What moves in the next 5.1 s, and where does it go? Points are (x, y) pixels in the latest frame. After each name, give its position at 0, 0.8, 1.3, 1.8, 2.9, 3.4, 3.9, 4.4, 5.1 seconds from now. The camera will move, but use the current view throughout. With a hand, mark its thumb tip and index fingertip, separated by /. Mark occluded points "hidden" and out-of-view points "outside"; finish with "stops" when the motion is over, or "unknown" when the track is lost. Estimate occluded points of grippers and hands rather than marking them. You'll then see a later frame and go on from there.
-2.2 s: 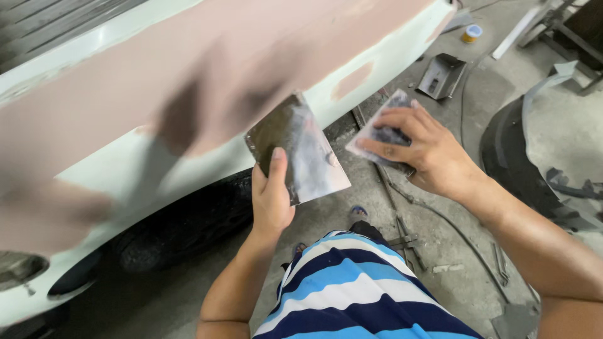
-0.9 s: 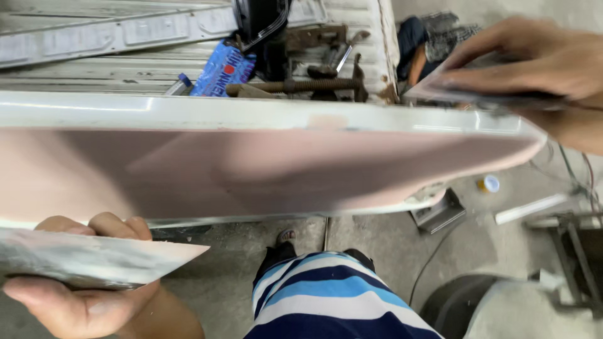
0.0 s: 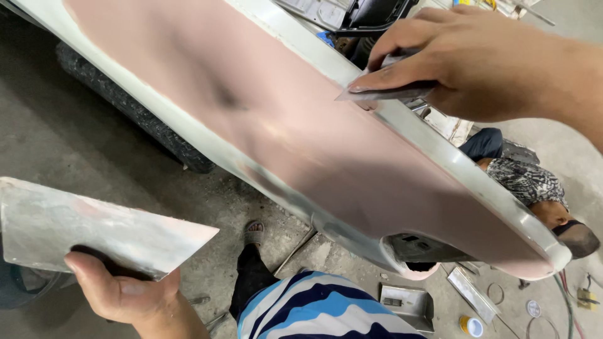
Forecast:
metal putty spreader: (99, 229) (110, 224) (126, 211) (121, 217) (119, 213) (129, 208) (150, 192) (157, 193) (152, 142)
metal putty spreader: (391, 83) (394, 71) (445, 108) (383, 73) (381, 75) (462, 121) (388, 70) (441, 109) (503, 55)
left hand: (128, 241)/(90, 222) (88, 250)/(111, 212) (107, 239)/(119, 203) (96, 242)/(118, 206) (152, 234)/(103, 222) (118, 233)/(126, 199) (123, 217)/(157, 185) (129, 216)/(159, 187) (134, 163)/(157, 125)
right hand: (440, 82)/(365, 87) (435, 71)/(362, 87) (486, 131)/(400, 131) (425, 75)/(354, 84) (432, 89)/(356, 91) (507, 157)/(416, 133) (432, 87)/(355, 82) (482, 148)/(401, 133) (529, 108)/(476, 53)

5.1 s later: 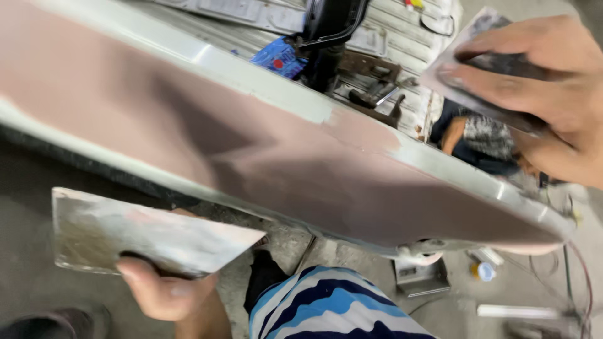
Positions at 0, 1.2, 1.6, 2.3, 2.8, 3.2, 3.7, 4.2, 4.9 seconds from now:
metal putty spreader: (149, 235) outside outside (22, 70) (34, 66) (36, 66) (41, 71) (42, 67) (46, 62)
metal putty spreader: (490, 73) outside outside (368, 190) (345, 190) (327, 180) (358, 176) (330, 173) (362, 201)
left hand: (137, 267)/(148, 214) (5, 133)/outside outside (88, 90)/(35, 52) (94, 92)/(42, 51) (92, 89)/(40, 48) (95, 90)/(46, 49) stops
right hand: (525, 118)/(464, 79) outside outside (324, 183)/(363, 167) (294, 193)/(330, 168) (275, 184)/(311, 159) (304, 176)/(333, 156) (279, 185)/(306, 158) (314, 202)/(353, 184)

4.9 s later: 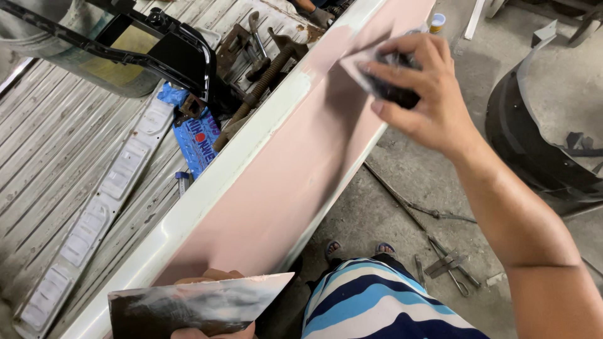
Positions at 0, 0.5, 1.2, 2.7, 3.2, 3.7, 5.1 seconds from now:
metal putty spreader: (191, 305) (192, 297) (195, 291) (194, 286) (196, 286) (196, 287) (200, 304)
metal putty spreader: (388, 71) (383, 57) (386, 55) (402, 35) (385, 73) (385, 64) (366, 116)
left hand: (222, 273)/(178, 300) (225, 265)/(182, 291) (225, 263)/(180, 290) (225, 260)/(180, 289) (225, 262)/(179, 290) (225, 265)/(176, 294) (217, 290)/(162, 309)
right hand: (375, 114)/(367, 76) (372, 106)/(361, 67) (364, 94)/(364, 58) (394, 73)/(388, 43) (371, 108)/(366, 72) (372, 99)/(365, 61) (369, 156)/(354, 119)

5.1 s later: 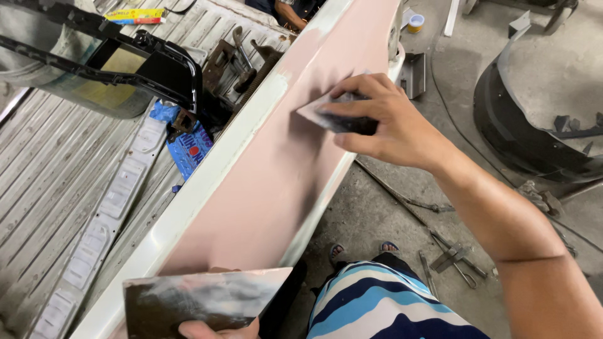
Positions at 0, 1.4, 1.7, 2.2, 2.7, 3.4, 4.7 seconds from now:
metal putty spreader: (198, 302) (384, 290) (355, 239) (351, 197) (352, 188) (352, 189) (386, 141)
metal putty spreader: (341, 106) (458, 296) (449, 150) (407, 86) (399, 76) (393, 42) (454, 90)
left hand: (213, 288)/(160, 309) (367, 290)/(369, 274) (344, 244)/(341, 218) (341, 198)/(333, 181) (342, 190)/(336, 175) (341, 192)/(336, 175) (374, 134)/(372, 127)
right hand: (347, 143)/(331, 110) (466, 292)/(459, 257) (453, 173)/(449, 145) (414, 103)/(406, 74) (408, 97)/(398, 65) (392, 71)/(399, 35) (459, 96)/(449, 84)

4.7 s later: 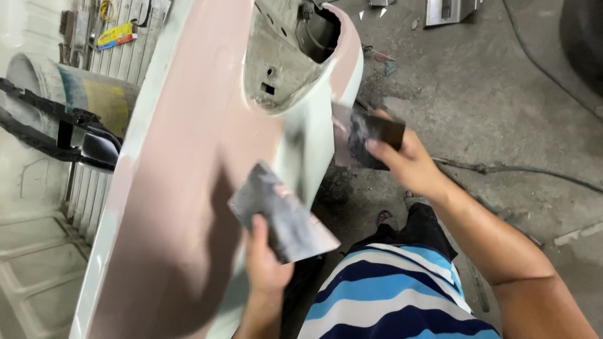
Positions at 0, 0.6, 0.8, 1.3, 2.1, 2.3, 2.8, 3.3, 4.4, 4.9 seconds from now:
metal putty spreader: (281, 215) (362, 174) (382, 215) (238, 233) (246, 248) (246, 250) (244, 254) (352, 199) (365, 132) (390, 155)
metal putty spreader: (366, 137) (449, 179) (470, 159) (371, 130) (321, 141) (314, 143) (284, 140) (397, 50) (414, 125) (424, 176)
left hand: (258, 216)/(269, 197) (337, 172)/(351, 160) (363, 192)/(379, 186) (216, 238)/(232, 216) (219, 263)/(236, 234) (219, 266)/(236, 236) (218, 270)/(235, 238) (333, 193)/(343, 182) (358, 136)/(361, 127) (376, 158)/(396, 153)
right hand: (372, 147)/(361, 129) (481, 195)/(433, 177) (456, 167)/(447, 143) (384, 142)/(363, 127) (326, 139)/(295, 131) (315, 142)/(287, 131) (276, 152)/(266, 112) (405, 81)/(392, 72) (428, 152)/(396, 141) (444, 218)/(424, 201)

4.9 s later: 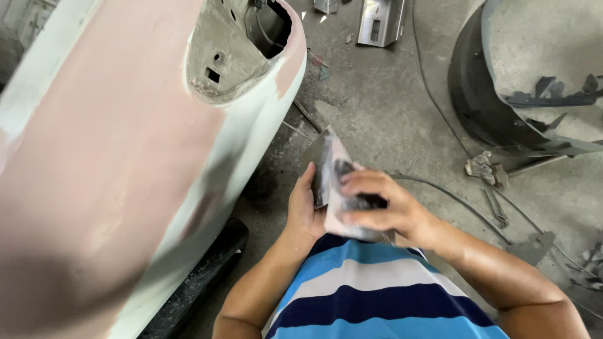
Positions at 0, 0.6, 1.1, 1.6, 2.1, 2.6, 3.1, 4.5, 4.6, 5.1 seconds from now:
metal putty spreader: (320, 165) (326, 138) (247, 127) (291, 150) (312, 119) (308, 108) (308, 107) (322, 80) (316, 107) (311, 112)
metal putty spreader: (351, 193) (386, 141) (424, 10) outside outside outside outside (366, 12) (348, 1) outside
left hand: (308, 166)/(326, 163) (316, 147)/(324, 145) (256, 140)/(224, 132) (297, 154)/(274, 153) (315, 127)/(309, 119) (312, 115)/(304, 111) (311, 114)/(304, 109) (321, 81)/(332, 83) (323, 90)/(329, 89) (311, 112)/(312, 104)
right hand: (362, 231)/(350, 217) (402, 171)/(367, 159) (444, 6)/(411, 5) outside (331, 8)/(303, 14) outside/(301, 5) outside/(303, 6) (390, 37)/(359, 38) (364, 28)/(339, 27) (320, 7)/(304, 0)

